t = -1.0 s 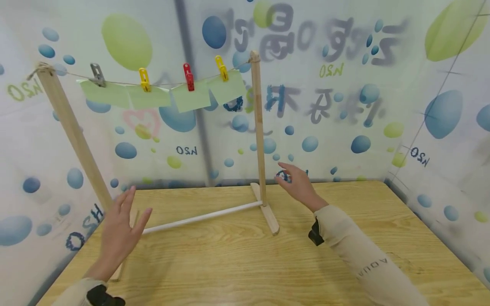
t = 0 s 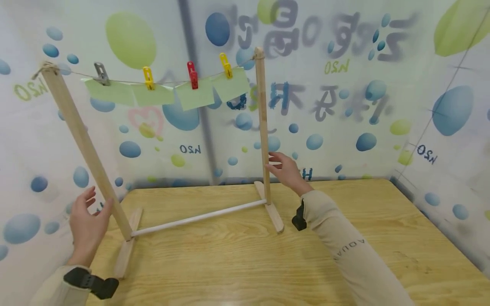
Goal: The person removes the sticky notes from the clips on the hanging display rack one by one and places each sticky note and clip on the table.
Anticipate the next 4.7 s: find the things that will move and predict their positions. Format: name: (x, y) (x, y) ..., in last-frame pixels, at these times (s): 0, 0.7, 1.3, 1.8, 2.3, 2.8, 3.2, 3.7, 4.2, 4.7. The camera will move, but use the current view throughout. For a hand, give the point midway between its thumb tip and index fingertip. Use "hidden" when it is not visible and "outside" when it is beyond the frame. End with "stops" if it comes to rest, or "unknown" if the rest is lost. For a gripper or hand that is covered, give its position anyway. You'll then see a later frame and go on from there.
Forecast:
wooden display rack: (205, 216) (204, 216) (205, 216) (209, 216) (218, 217) (228, 216) (237, 215) (245, 214) (250, 213) (254, 212)
left hand: (97, 192) (100, 183) (102, 183) (109, 183) (121, 180) (135, 176) (147, 173) (160, 170) (168, 169) (174, 168)
right hand: (262, 159) (259, 158) (260, 158) (267, 161) (278, 163) (291, 163) (301, 164) (313, 164) (319, 164) (326, 164)

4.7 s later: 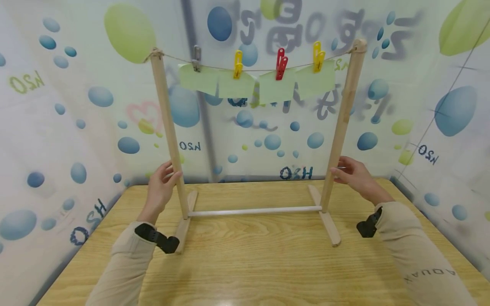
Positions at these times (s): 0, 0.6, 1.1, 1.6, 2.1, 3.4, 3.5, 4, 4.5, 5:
left hand: (174, 165) (176, 165) (176, 165) (177, 166) (176, 167) (175, 167) (175, 167) (168, 163) (159, 159) (165, 152)
right hand: (328, 164) (330, 164) (330, 164) (331, 165) (331, 165) (331, 166) (331, 166) (335, 162) (352, 159) (343, 154)

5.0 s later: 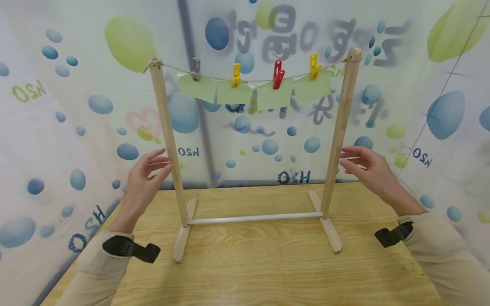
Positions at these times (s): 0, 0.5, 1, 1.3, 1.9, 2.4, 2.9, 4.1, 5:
left hand: (164, 157) (185, 145) (194, 127) (197, 115) (191, 100) (188, 99) (191, 95) (189, 98) (189, 102)
right hand: (338, 157) (304, 143) (264, 134) (243, 120) (210, 86) (194, 63) (189, 60) stops

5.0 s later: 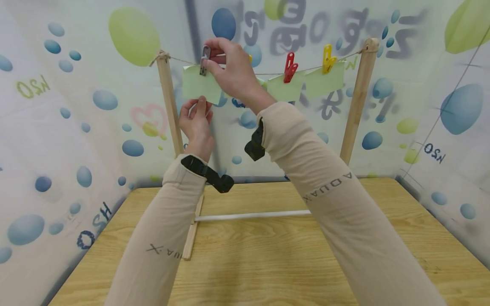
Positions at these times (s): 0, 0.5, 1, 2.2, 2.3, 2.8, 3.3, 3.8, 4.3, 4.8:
gray clip: (205, 60) (205, 59) (206, 59) (209, 51) (210, 51) (215, 54) (226, 62) (242, 89) (270, 124) (305, 147)
green sticky note: (201, 85) (200, 84) (201, 85) (203, 87) (203, 88) (201, 88) (201, 95) (200, 115) (175, 145) (150, 167)
left hand: (196, 98) (196, 96) (196, 96) (196, 101) (196, 101) (193, 104) (195, 110) (190, 128) (166, 156) (142, 178)
right hand: (199, 54) (200, 51) (201, 50) (206, 45) (207, 46) (213, 49) (224, 55) (242, 80) (272, 117) (307, 141)

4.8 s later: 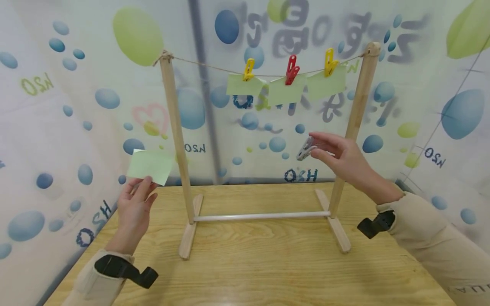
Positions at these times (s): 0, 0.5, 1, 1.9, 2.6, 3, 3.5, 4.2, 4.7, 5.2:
gray clip: (305, 149) (341, 171) (357, 198) (367, 211) (363, 215) (362, 219) (360, 222) stops
green sticky note: (151, 166) (146, 185) (156, 203) (161, 219) (161, 225) (163, 226) (163, 227) (164, 226) stops
left hand: (143, 177) (136, 195) (143, 215) (146, 231) (146, 237) (148, 238) (143, 238) (140, 237) (137, 239) (142, 224)
right hand: (308, 143) (341, 167) (354, 193) (358, 204) (354, 209) (352, 212) (351, 216) (350, 216) (353, 216) (356, 211)

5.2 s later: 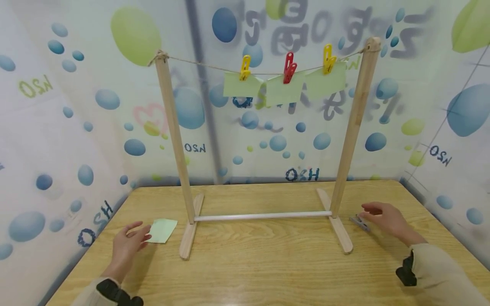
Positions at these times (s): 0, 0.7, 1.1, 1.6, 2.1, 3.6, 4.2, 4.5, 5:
left hand: (142, 224) (156, 196) (177, 176) (206, 152) (219, 125) (224, 83) stops
right hand: (358, 211) (357, 188) (328, 186) (296, 163) (276, 123) (239, 65) (238, 65) (240, 66) (243, 67)

